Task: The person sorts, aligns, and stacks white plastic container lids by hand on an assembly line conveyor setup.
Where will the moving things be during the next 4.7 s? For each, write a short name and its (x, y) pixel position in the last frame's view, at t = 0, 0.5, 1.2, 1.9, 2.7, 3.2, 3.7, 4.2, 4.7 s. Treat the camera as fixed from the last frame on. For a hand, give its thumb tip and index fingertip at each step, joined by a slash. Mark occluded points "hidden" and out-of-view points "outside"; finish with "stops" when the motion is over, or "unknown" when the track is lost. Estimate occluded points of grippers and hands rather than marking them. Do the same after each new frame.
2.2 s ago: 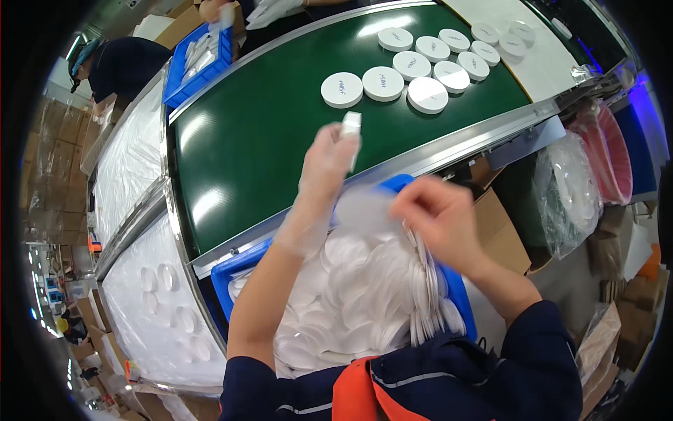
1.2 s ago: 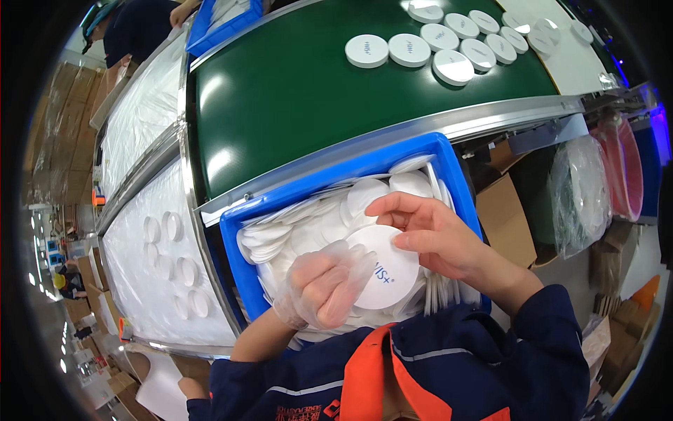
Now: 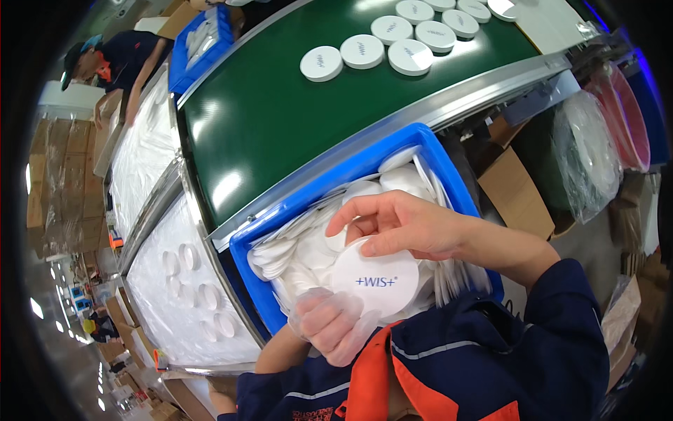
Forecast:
white round plastic lid: (374, 277) (144, 268) (179, 244) stops
white round plastic lid: (321, 63) (321, 63) (293, 66) (264, 222) (287, 229) (267, 244) (197, 262) (185, 271) (185, 271)
white round plastic lid: (362, 52) (362, 52) (362, 52) (362, 52) (362, 52) (362, 52) (362, 52) (290, 83) (214, 212)
thin white liner disc: hidden hidden hidden (362, 297) (301, 226) (279, 240) hidden hidden hidden
left hand: (373, 312)/(369, 309) (187, 241)/(188, 242) (321, 80)/(293, 52) (247, 212)/(288, 189) (299, 227)/(308, 204) (266, 231)/(260, 223) (192, 257)/(177, 261) (322, 92)/(304, 62) (216, 211)/(250, 176)
right hand: (363, 253)/(333, 235) (364, 320)/(351, 311) (379, 325)/(376, 317) (403, 287)/(396, 279) (318, 203)/(322, 199) (295, 222)/(285, 210) (336, 243)/(333, 239) (332, 227)/(329, 227) (371, 245)/(368, 240)

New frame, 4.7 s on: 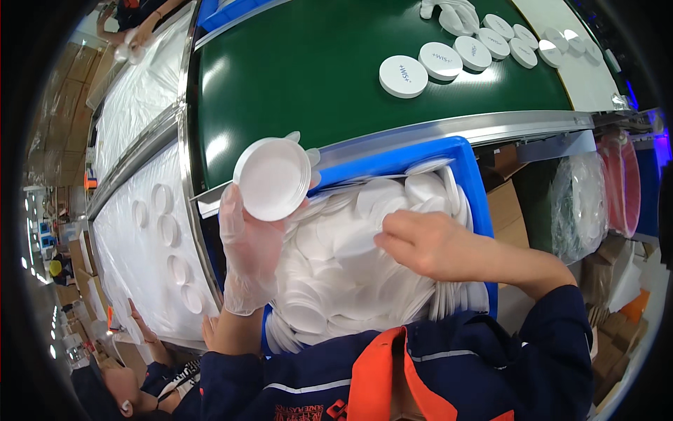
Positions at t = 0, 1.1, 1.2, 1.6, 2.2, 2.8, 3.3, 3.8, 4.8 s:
white round plastic lid: (272, 179) (174, 264) (188, 253) (177, 264) (177, 264) (177, 264) (177, 264) hidden hidden
white round plastic lid: (403, 76) (403, 76) (403, 76) (381, 79) (317, 211) (296, 232) (241, 232) (174, 233) (153, 241)
white round plastic lid: (472, 53) (472, 53) (472, 53) (472, 53) (472, 53) (472, 53) (472, 53) (472, 53) (386, 116)
thin white liner disc: hidden hidden hidden hidden (339, 207) (317, 230) (278, 211) hidden hidden
left hand: (230, 175)/(276, 141) (169, 256)/(161, 257) (170, 247)/(158, 249) (386, 97)/(378, 51) (262, 189)/(315, 173) (266, 243)/(317, 194) (261, 198)/(257, 186) (172, 216)/(150, 213) (292, 90)/(387, 86)
right hand: (396, 248)/(395, 243) (356, 294)/(348, 283) (363, 296)/(358, 287) (371, 320)/(374, 316) (360, 218)/(367, 215) (357, 228)/(369, 226) (330, 220)/(308, 193) (379, 319)/(379, 315) (408, 119)/(414, 121)

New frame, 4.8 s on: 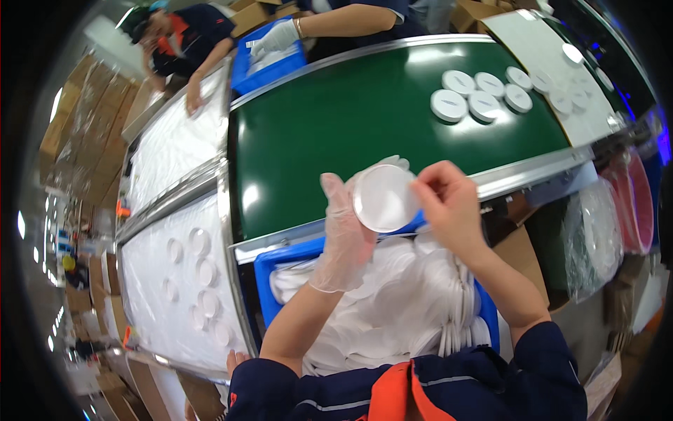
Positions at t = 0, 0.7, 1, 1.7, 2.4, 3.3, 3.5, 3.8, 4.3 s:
white round plastic lid: (385, 198) (220, 237) (193, 242) (193, 242) (193, 242) (193, 242) (193, 242) hidden hidden
white round plastic lid: (484, 106) (484, 106) (484, 106) (478, 119) (319, 228) (194, 272) stops
white round plastic lid: (517, 98) (517, 98) (517, 98) (517, 98) (517, 98) (517, 98) (517, 98) (496, 99) (514, 108)
thin white liner disc: (391, 196) (229, 230) hidden hidden hidden hidden hidden hidden hidden
left hand: (322, 169)/(397, 161) (224, 239)/(226, 233) (201, 260)/(191, 256) (478, 139)/(474, 100) (337, 217)/(340, 204) (203, 242)/(182, 243) (377, 148)/(377, 128) (479, 115)/(476, 85) (497, 140)/(493, 83)
right hand: (413, 188)/(418, 189) (342, 305)/(332, 288) (383, 352)/(377, 346) (356, 347)/(351, 342) (359, 210)/(365, 206) (369, 354)/(370, 351) (360, 357)/(362, 353) (352, 357)/(353, 354) (337, 353)/(338, 350)

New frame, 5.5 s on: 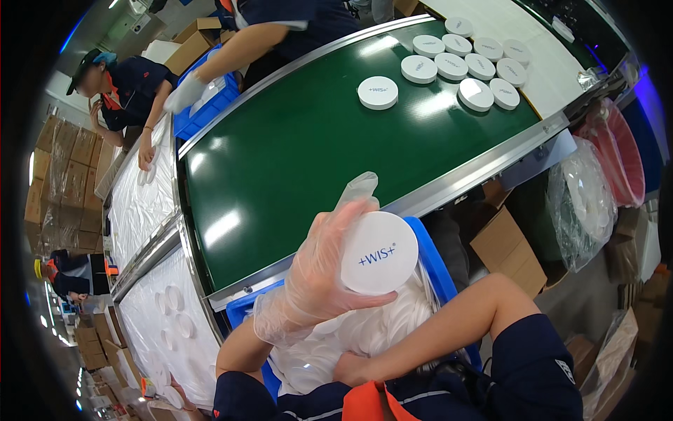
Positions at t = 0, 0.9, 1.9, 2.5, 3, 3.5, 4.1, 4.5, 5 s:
white round plastic lid: (376, 253) (355, 212) (354, 176) (352, 177) (352, 168) (352, 182) (187, 288) (190, 331) (207, 333)
white round plastic lid: (475, 95) (475, 95) (452, 104) (429, 137) stops
thin white liner disc: hidden (363, 211) (350, 180) (352, 177) (352, 167) (348, 178) (202, 276) (199, 324) hidden
left hand: (387, 291)/(365, 198) (345, 199)/(364, 190) (341, 162)/(344, 160) (345, 158)/(348, 160) (343, 159)/(348, 151) (340, 162)/(346, 157) (195, 282)/(190, 271) (200, 333)/(190, 325) (242, 258)/(216, 242)
right hand: (350, 388)/(346, 384) (382, 203)/(387, 190) (440, 122)/(454, 87) (416, 153)/(436, 112) (410, 145)/(436, 114) (409, 149)/(434, 111) (347, 350)/(334, 342) (346, 372)/(342, 358) (324, 353)/(327, 348)

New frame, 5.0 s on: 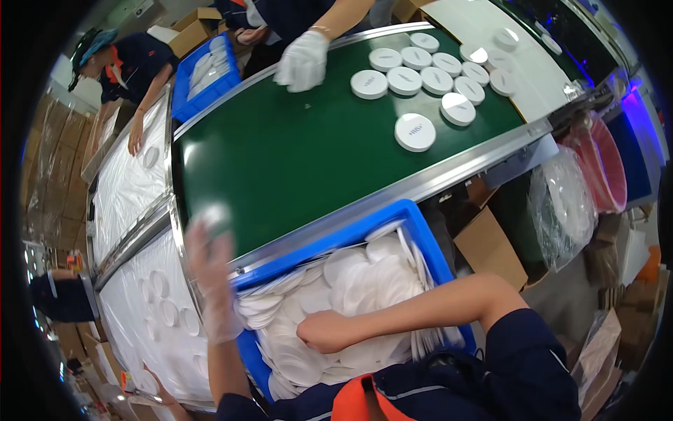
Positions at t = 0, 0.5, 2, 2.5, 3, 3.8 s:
white round plastic lid: (414, 132) (339, 159) (168, 291) (167, 325) hidden hidden
white round plastic lid: (457, 108) (457, 108) (457, 108) (457, 108) (394, 168) (353, 202)
left hand: (226, 245)/(201, 228) (351, 170)/(327, 133) (162, 293)/(160, 289) (404, 161)/(389, 132) (430, 187)/(402, 126) (397, 217)/(346, 162)
right hand: (309, 345)/(313, 340) (310, 365)/(308, 363) (345, 385)/(339, 379) (327, 380)/(324, 375) (322, 383)/(318, 381) (307, 373)/(301, 367)

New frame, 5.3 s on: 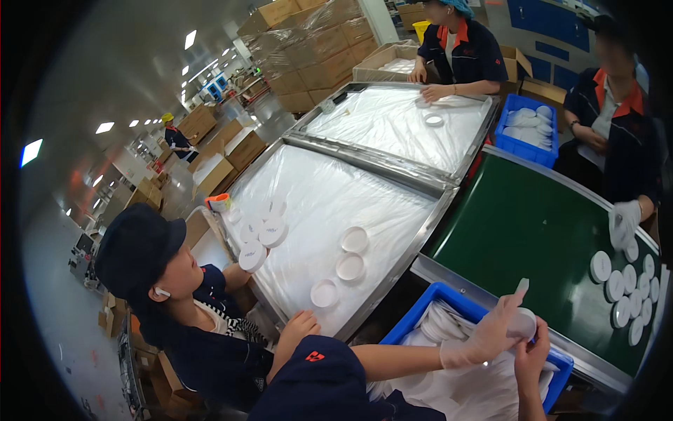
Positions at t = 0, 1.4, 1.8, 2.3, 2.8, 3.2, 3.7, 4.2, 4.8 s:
white round plastic lid: (600, 266) (592, 254) (570, 307) (547, 304) (537, 298) (529, 307) (516, 277) (410, 215) (388, 224)
thin white liner disc: hidden hidden hidden hidden (524, 297) (515, 306) (517, 281) hidden hidden
left hand: (523, 334)/(524, 289) (571, 266)/(582, 237) (558, 282)/(565, 284) (525, 267)/(539, 276) (520, 284)/(529, 287) (521, 303)/(522, 293) (515, 265)/(516, 265) (404, 225)/(406, 218) (554, 267)/(566, 231)
right hand: (527, 337)/(534, 316) (408, 363)/(411, 358) (408, 365)/(410, 363) (487, 328)/(488, 322) (533, 301)/(535, 304) (530, 304)/(535, 305) (532, 309)/(536, 289) (499, 325)/(500, 313) (399, 387)/(403, 385)

